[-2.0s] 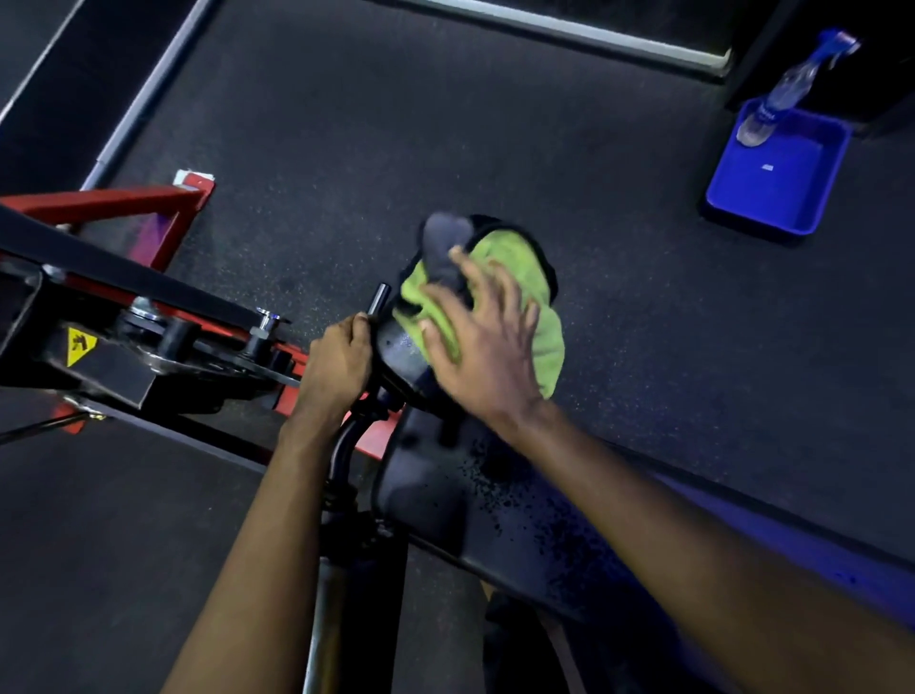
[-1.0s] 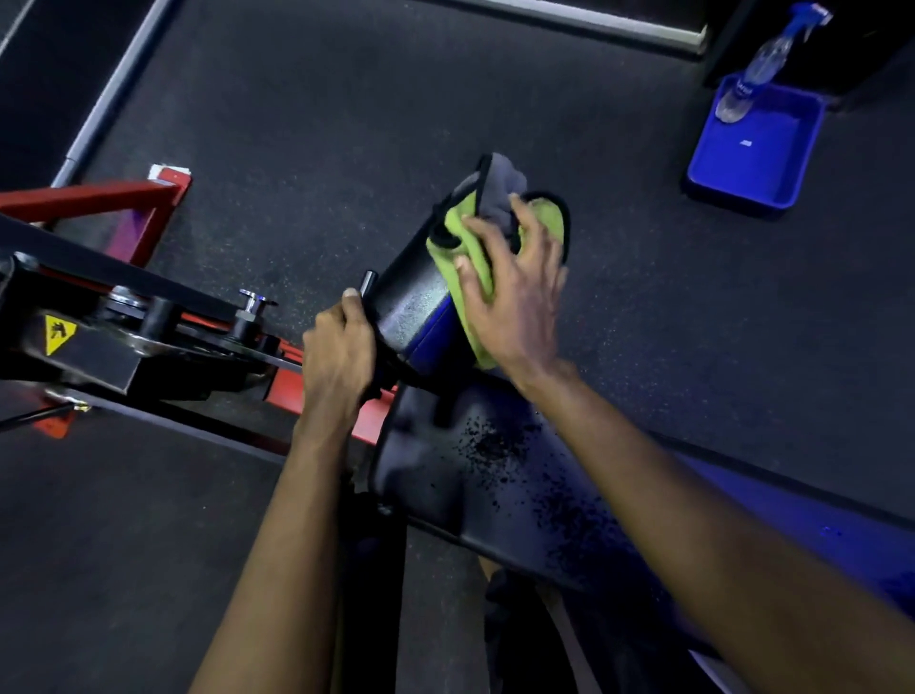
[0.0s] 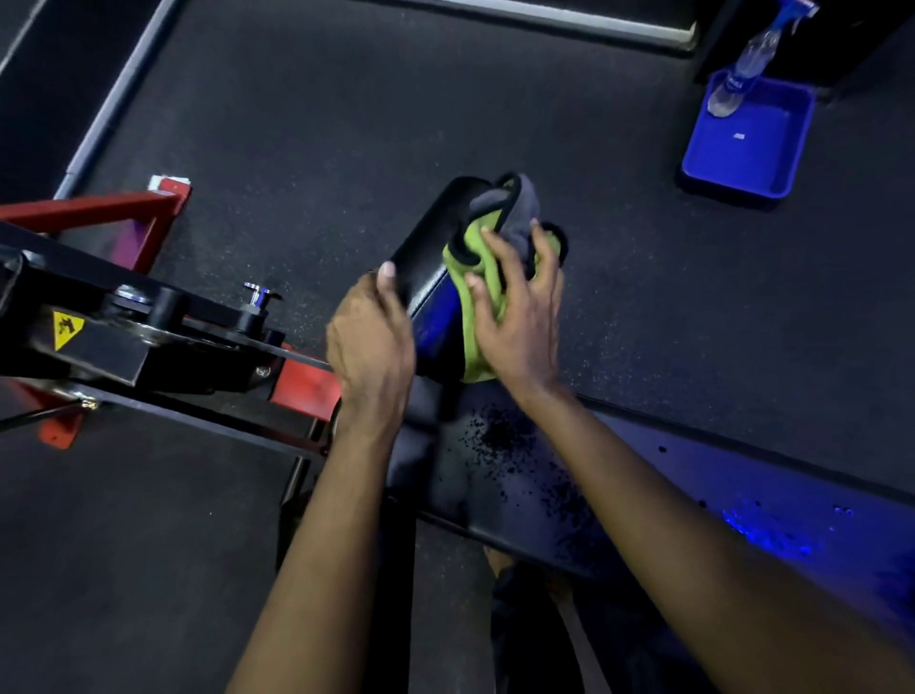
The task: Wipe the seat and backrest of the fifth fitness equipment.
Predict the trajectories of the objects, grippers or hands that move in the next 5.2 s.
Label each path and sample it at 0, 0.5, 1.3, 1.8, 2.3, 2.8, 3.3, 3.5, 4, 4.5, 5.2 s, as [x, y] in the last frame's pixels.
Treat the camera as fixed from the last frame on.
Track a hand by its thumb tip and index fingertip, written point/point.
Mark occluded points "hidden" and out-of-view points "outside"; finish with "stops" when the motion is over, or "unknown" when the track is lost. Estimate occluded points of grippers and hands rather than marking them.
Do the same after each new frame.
green and grey cleaning cloth: [500, 272] [501, 273] [518, 260] [500, 315] [528, 342] [601, 435] [551, 479] [544, 433] [536, 434] [507, 434] [472, 470]
left hand: [388, 274]/[379, 285] [367, 267]/[370, 281] [376, 243]/[375, 264] [392, 249]/[381, 268] [376, 241]/[386, 262] [491, 459]/[473, 433] [479, 545]/[441, 530] [470, 557]/[432, 536] [496, 539]/[439, 523] [494, 537]/[440, 523] [430, 567]/[418, 542]
right hand: [476, 273]/[491, 231] [481, 283]/[475, 235] [502, 261]/[523, 224] [494, 297]/[525, 266] [541, 294]/[552, 282] [569, 426]/[568, 385] [536, 533]/[507, 499] [511, 466]/[500, 424] [498, 449]/[487, 412] [480, 463]/[455, 433] [438, 526]/[406, 498]

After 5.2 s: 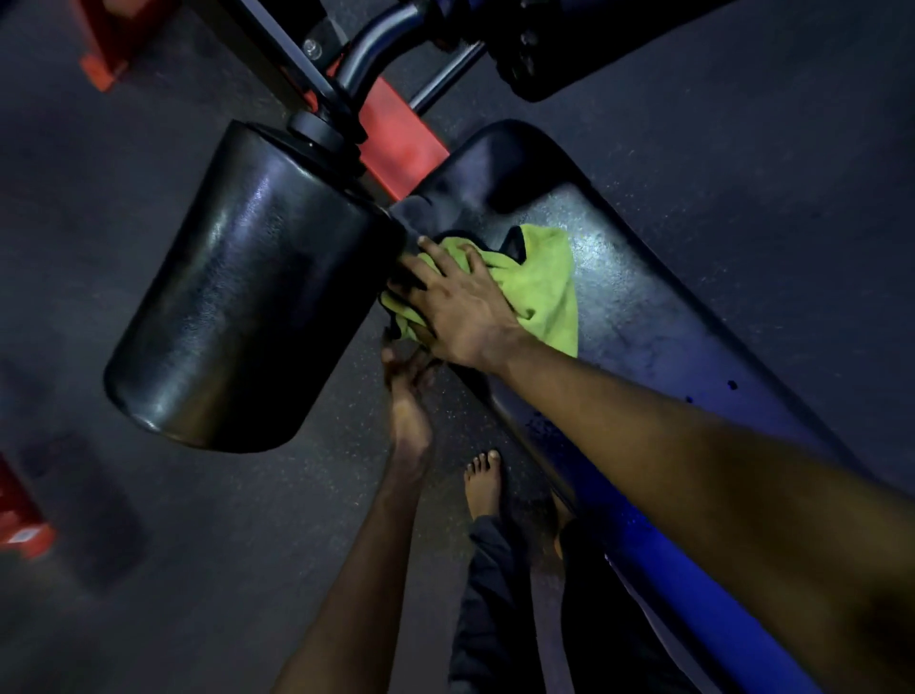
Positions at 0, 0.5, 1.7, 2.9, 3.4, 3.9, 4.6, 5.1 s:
green and grey cleaning cloth: [489, 286] [540, 253] [521, 261] [654, 294] [625, 267] [609, 439] [569, 427] [701, 478]
left hand: [387, 350]/[387, 327] [412, 315]/[405, 290] [378, 292]/[389, 274] [446, 301]/[389, 269] [441, 303]/[388, 271] [413, 321]/[392, 293] [430, 325]/[396, 293] [471, 346]/[452, 295]
right hand: [418, 321]/[399, 273] [482, 258]/[476, 214] [452, 300]/[436, 267] [584, 273]/[597, 234] [559, 240]/[578, 205] [525, 441]/[524, 399] [494, 433]/[480, 383] [620, 462]/[634, 418]

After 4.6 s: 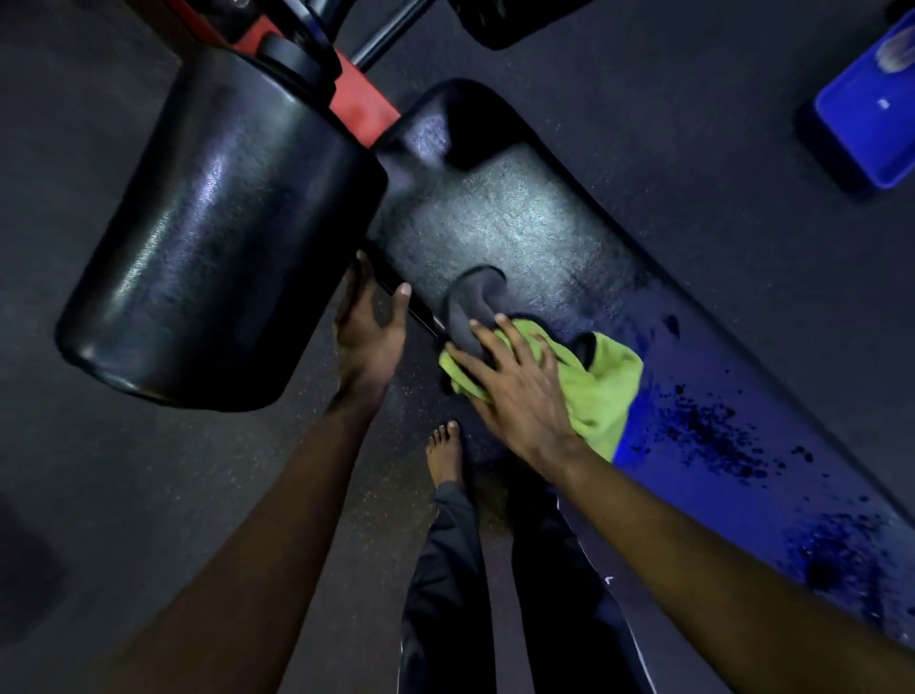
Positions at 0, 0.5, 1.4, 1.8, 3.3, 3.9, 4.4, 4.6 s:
green and grey cleaning cloth: [540, 372] [656, 401] [645, 324] [721, 388] [677, 510] [646, 507] [667, 479] [708, 481]
left hand: [401, 286]/[360, 257] [444, 302]/[422, 252] [541, 260]/[547, 218] [541, 259]/[549, 216] [551, 264]/[549, 222] [616, 304]/[642, 284] [656, 302]/[677, 276] [653, 303]/[677, 275]
right hand: [470, 388]/[454, 340] [587, 398]/[596, 358] [578, 278]/[598, 248] [678, 331]/[704, 313] [657, 483]/[686, 482] [649, 487]/[684, 483] [661, 434]/[688, 424] [736, 410]/[764, 409]

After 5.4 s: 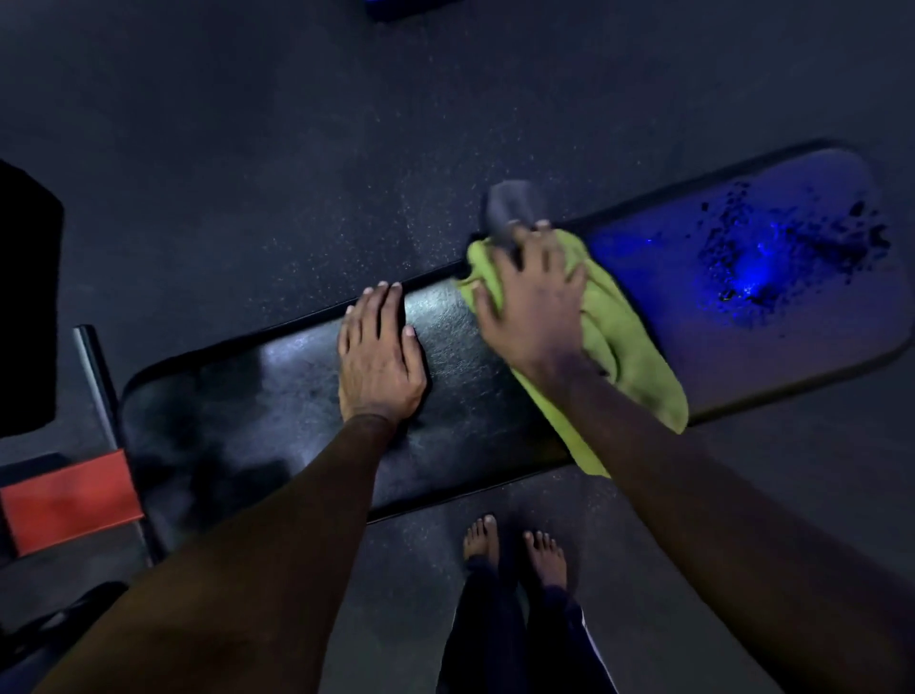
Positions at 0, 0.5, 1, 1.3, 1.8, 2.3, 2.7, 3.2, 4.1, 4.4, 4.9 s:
green and grey cleaning cloth: [569, 322] [695, 301] [690, 301] [654, 307] [729, 276] [785, 288] [691, 338] [744, 362] [823, 320] [771, 281] [811, 268]
left hand: [404, 328]/[390, 289] [403, 328]/[389, 288] [509, 244]/[504, 232] [517, 239]/[508, 251] [520, 238]/[507, 252] [523, 240]/[507, 253] [521, 239]/[505, 246] [645, 205]/[626, 202] [666, 189]/[634, 194] [663, 189]/[635, 206] [664, 190]/[632, 209]
right hand: [482, 283]/[496, 250] [655, 244]/[671, 203] [638, 224]/[669, 201] [558, 273]/[564, 236] [635, 224]/[660, 200] [738, 241]/[761, 212] [607, 330]/[622, 286] [671, 361]/[692, 330] [787, 288]/[811, 261] [708, 223]/[724, 193] [789, 175]/[805, 157]

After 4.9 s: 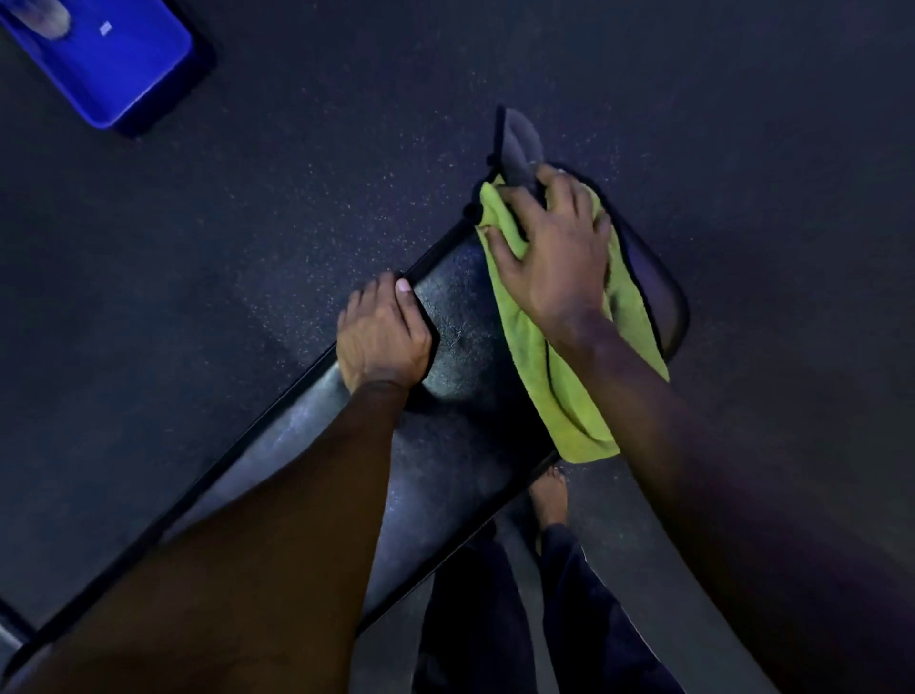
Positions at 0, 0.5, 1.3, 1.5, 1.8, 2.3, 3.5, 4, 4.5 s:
green and grey cleaning cloth: [563, 301] [554, 295] [594, 288] [635, 338] [627, 299] [647, 328] [659, 375] [676, 330] [596, 243]
left hand: [396, 285]/[394, 296] [399, 283]/[396, 294] [452, 214]/[441, 256] [451, 214]/[445, 256] [454, 213]/[445, 252] [502, 234]/[474, 197] [502, 227]/[478, 193] [495, 228]/[463, 210] [410, 274]/[401, 288]
right hand: [498, 228]/[513, 195] [475, 237]/[489, 203] [556, 208]/[575, 179] [620, 268]/[642, 243] [568, 238]/[596, 205] [612, 302]/[644, 265] [674, 333]/[692, 327] [638, 314]/[659, 277] [503, 196]/[518, 172]

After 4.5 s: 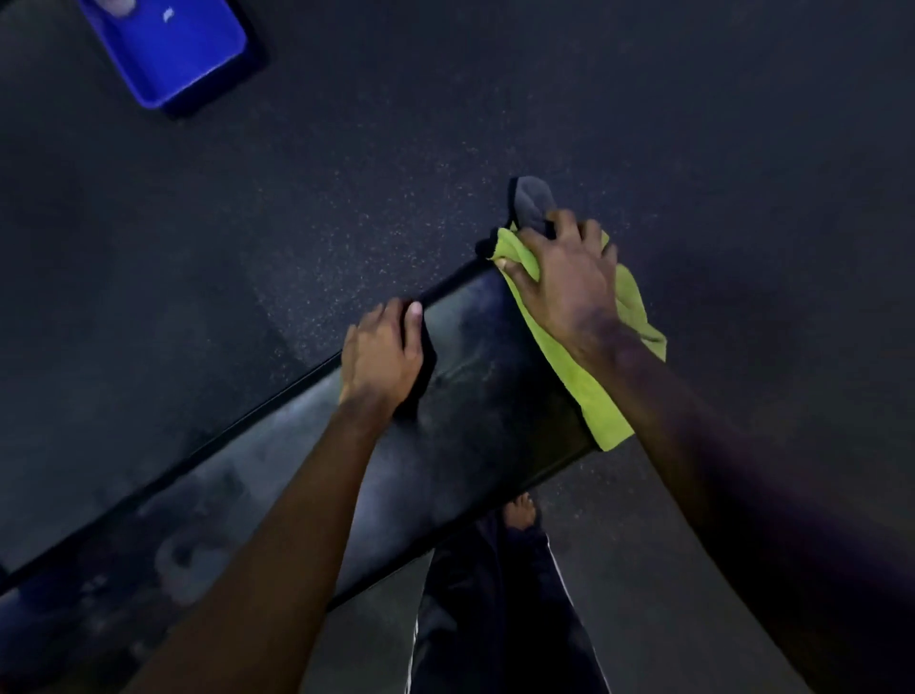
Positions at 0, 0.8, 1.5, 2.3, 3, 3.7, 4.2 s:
green and grey cleaning cloth: [576, 315] [463, 304] [429, 315] [377, 355] [291, 391] [300, 386] [266, 410]
left hand: [405, 311]/[397, 319] [285, 396]/[285, 399] [237, 422]/[248, 435] [173, 463]/[183, 460] [174, 468]/[188, 451] [122, 486]/[143, 493] [46, 544]/[57, 549]
right hand: [500, 259]/[519, 237] [336, 324]/[371, 315] [312, 351]/[328, 334] [287, 382]/[298, 348] [244, 391]/[250, 353] [251, 400]/[272, 368] [236, 414]/[247, 387]

